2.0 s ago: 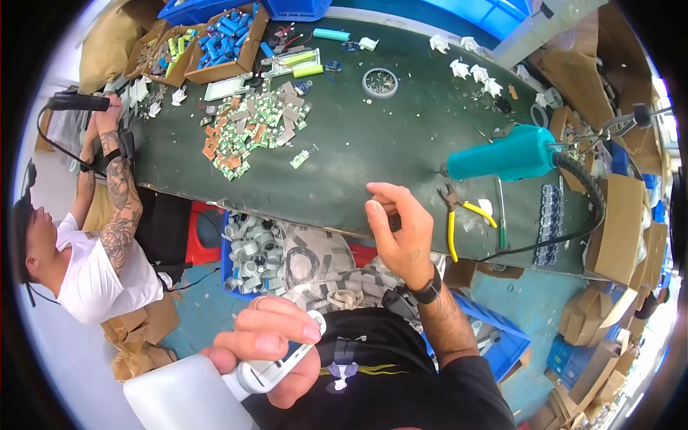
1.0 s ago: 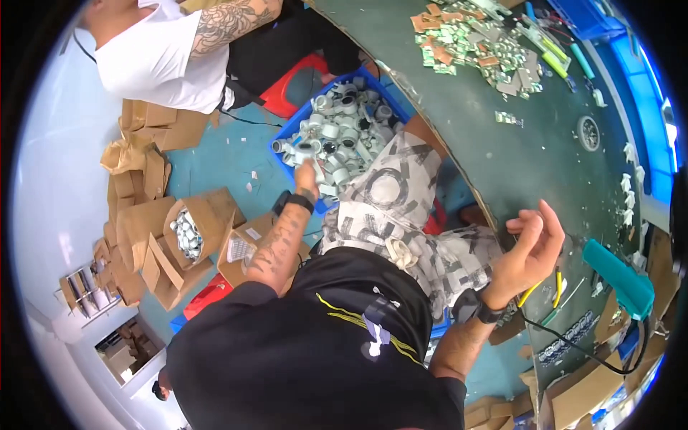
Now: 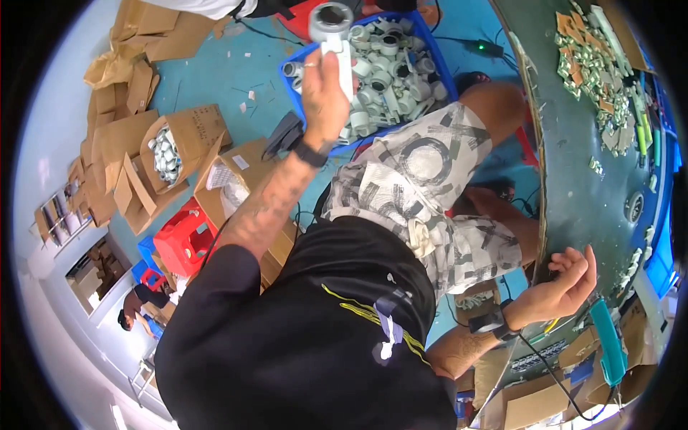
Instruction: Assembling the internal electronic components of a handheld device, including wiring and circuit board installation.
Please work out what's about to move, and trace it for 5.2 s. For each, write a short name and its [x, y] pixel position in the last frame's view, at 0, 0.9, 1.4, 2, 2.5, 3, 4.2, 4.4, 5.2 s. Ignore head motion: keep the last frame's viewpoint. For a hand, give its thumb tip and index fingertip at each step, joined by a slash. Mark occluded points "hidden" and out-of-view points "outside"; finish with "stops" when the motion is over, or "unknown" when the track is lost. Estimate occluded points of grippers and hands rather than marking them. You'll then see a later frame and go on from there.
white handheld fan: [334, 41] [421, 94] [332, 63] [319, 148] hidden hidden hidden hidden hidden
white handheld fan: hidden hidden hidden hidden hidden hidden [375, 306] [387, 290] [490, 354]
left hand: [330, 56]/[336, 49] [380, 158]/[386, 114] [323, 72]/[338, 72] [315, 139]/[323, 141] [307, 122]/[313, 133] [333, 153]/[334, 151] [546, 77]/[540, 88] [553, 98]/[554, 101] [478, 318]/[482, 311]
right hand: [585, 261]/[588, 247] [573, 259]/[581, 247] [569, 259]/[579, 247] [574, 259]/[580, 245] [580, 260]/[583, 245] [580, 260]/[583, 244] [377, 291]/[374, 295] [392, 281]/[383, 287] [476, 361]/[499, 328]

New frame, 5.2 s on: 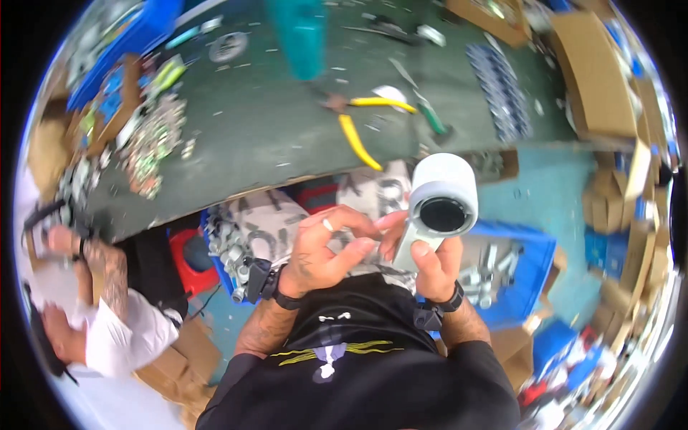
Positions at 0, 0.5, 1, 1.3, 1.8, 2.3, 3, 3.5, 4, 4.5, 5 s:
white handheld fan: [436, 210] [253, 173] [246, 170] [247, 168] [252, 164] [256, 166] [180, 251] [164, 244] [155, 350] [183, 238] [207, 177]
round black display cover: [442, 215] [254, 176] [245, 161] [249, 158] [255, 156] [259, 159] [176, 279] [153, 276] [159, 237] [168, 201] [180, 168]
left hand: [363, 236]/[363, 226] [249, 232]/[258, 188] [250, 201]/[253, 172] [246, 203]/[248, 174] [248, 199]/[251, 171] [248, 203]/[254, 176] [195, 281]/[216, 248] [182, 297]/[177, 260] [169, 354]/[168, 332] [201, 261]/[210, 230] [190, 204]/[220, 185]
right hand: [417, 246]/[407, 192] [253, 225]/[234, 182] [288, 144]/[272, 129] [284, 151]/[278, 135] [279, 156]/[275, 147] [278, 158]/[276, 148] [272, 161]/[272, 150] [271, 158]/[270, 149] [271, 164]/[265, 154] [455, 117]/[459, 96] [474, 113]/[478, 103]

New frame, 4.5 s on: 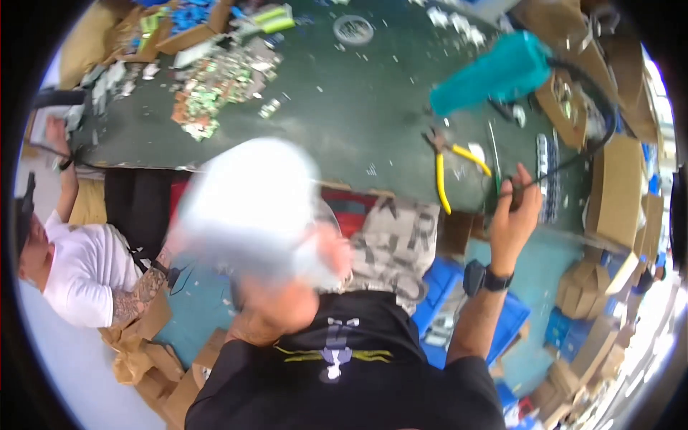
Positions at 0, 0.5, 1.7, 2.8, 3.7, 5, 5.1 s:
white handheld fan: [258, 215] [283, 151] [360, 150] [345, 171] [330, 188] [326, 183] [326, 182]
green-handled screwdriver: [497, 167] hidden hidden hidden [376, 193] [339, 190] [338, 188]
round black display cover: [231, 159] [253, 128] hidden hidden [341, 176] [329, 166] [329, 165]
left hand: [278, 251]/[296, 217] [250, 172]/[294, 166] [344, 203]/[334, 154] [347, 211]/[315, 160] [339, 203]/[325, 167] [343, 187]/[302, 135] [343, 187]/[302, 135]
right hand: [507, 185]/[517, 169] [520, 186]/[525, 179] [526, 194]/[536, 178] [525, 197]/[540, 178] [402, 229]/[385, 198] [368, 223]/[350, 183] [367, 222]/[348, 184]

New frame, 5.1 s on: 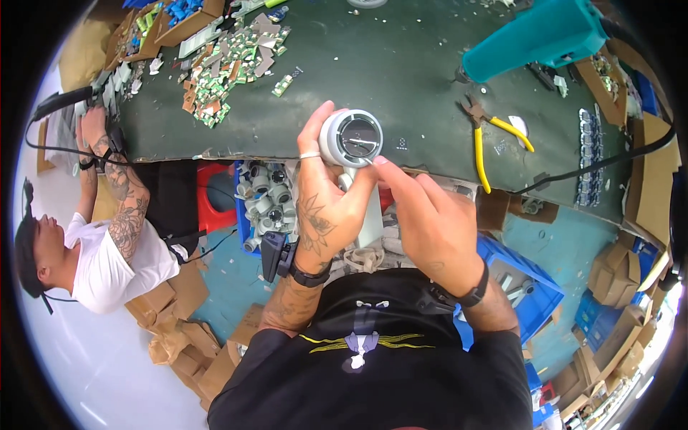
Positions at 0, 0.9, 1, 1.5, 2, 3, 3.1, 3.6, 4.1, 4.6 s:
white handheld fan: [356, 156] [343, 157] [343, 156] [345, 153] [347, 151] [376, 152] [383, 153] [373, 151] [369, 148] [387, 146]
green-handled screwdriver: [370, 162] [368, 152] [368, 150] [367, 144] [379, 149] [398, 163] [400, 164] [395, 159] [396, 152] [428, 151]
round black display cover: [359, 138] [342, 135] [342, 134] [351, 128] [352, 123] [381, 135] [386, 136] [382, 135] [382, 134] [420, 151]
small blue circuit board: hidden hidden hidden [342, 134] [344, 131] [375, 137] [379, 140] [384, 139] [389, 138] [394, 138]
left hand: [375, 161]/[328, 106] [364, 159]/[325, 102] [364, 159]/[326, 102] [367, 158]/[327, 101] [369, 154]/[325, 98] [395, 162]/[363, 99] [395, 164]/[368, 101] [383, 161]/[358, 98] [381, 159]/[354, 92] [399, 162]/[379, 91]
right hand: [400, 200]/[379, 159] [381, 188]/[355, 154] [382, 187]/[353, 154] [378, 168]/[365, 134] [376, 156]/[374, 119] [391, 146]/[401, 123] [391, 150]/[400, 127] [388, 160]/[397, 136] [384, 155]/[391, 131] [420, 176]/[427, 160]

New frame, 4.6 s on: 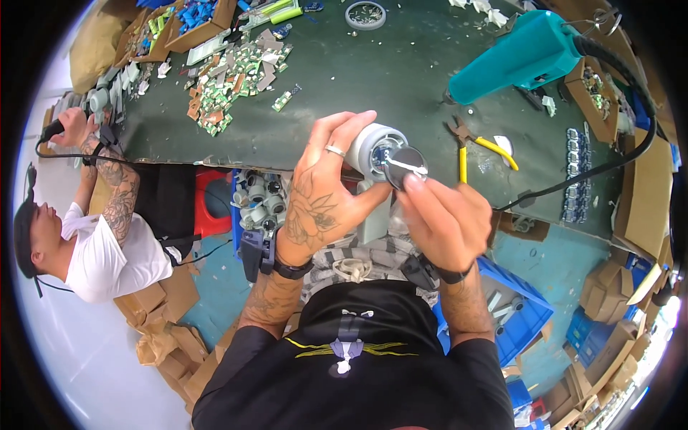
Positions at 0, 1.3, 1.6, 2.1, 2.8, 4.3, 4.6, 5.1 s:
white handheld fan: [375, 163] [375, 142] stops
green-handled screwdriver: [411, 169] [485, 127] [487, 141] stops
round black display cover: [405, 169] [545, 159] stops
teal electric screwdriver: [515, 60] [515, 60] [516, 65] [512, 83] [412, 50] [511, 60] [514, 54] [514, 54]
small blue circuit board: [382, 156] [379, 123] [381, 125] [380, 126] [384, 121] [375, 121] [372, 123] [368, 136]
left hand: [386, 179]/[370, 112] [386, 149]/[376, 116] [388, 153]/[376, 118] [387, 158]/[377, 129] [393, 152]/[374, 115] [377, 149]/[373, 107] [372, 150]/[365, 110] [348, 142]/[355, 131]
right hand: [404, 193]/[409, 177] [486, 150]/[496, 121] [525, 105]/[525, 66] [591, 116]/[486, 46] [419, 62]/[420, 30] [477, 73]/[517, 47] [410, 149]/[439, 107] [376, 153]/[378, 114]

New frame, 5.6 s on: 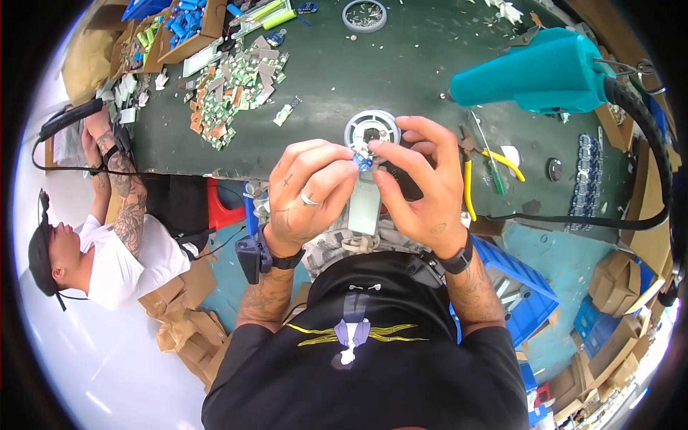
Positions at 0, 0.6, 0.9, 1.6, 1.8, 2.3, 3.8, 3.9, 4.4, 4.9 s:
white handheld fan: [369, 157] [369, 157] [369, 157] [369, 157] [385, 163] [382, 155] stops
small blue circuit board: [363, 160] [372, 151] [375, 146] [380, 147] [385, 149] [390, 139] [381, 141] [381, 143] [374, 157] [368, 156]
left hand: [349, 166]/[353, 161] [358, 155]/[356, 143] [364, 144]/[354, 135] [360, 146]/[379, 128] [362, 148]/[376, 131] [371, 141]/[379, 131] [368, 138]/[366, 132] [366, 141]/[364, 133] [362, 165]/[367, 162] [359, 166]/[355, 156]
right hand: [379, 172]/[377, 144] [380, 164]/[389, 147] [381, 160]/[394, 146] [393, 158]/[397, 150] [397, 153]/[403, 143] [401, 159]/[405, 135] [395, 149]/[399, 144] [396, 148]/[399, 142] stops

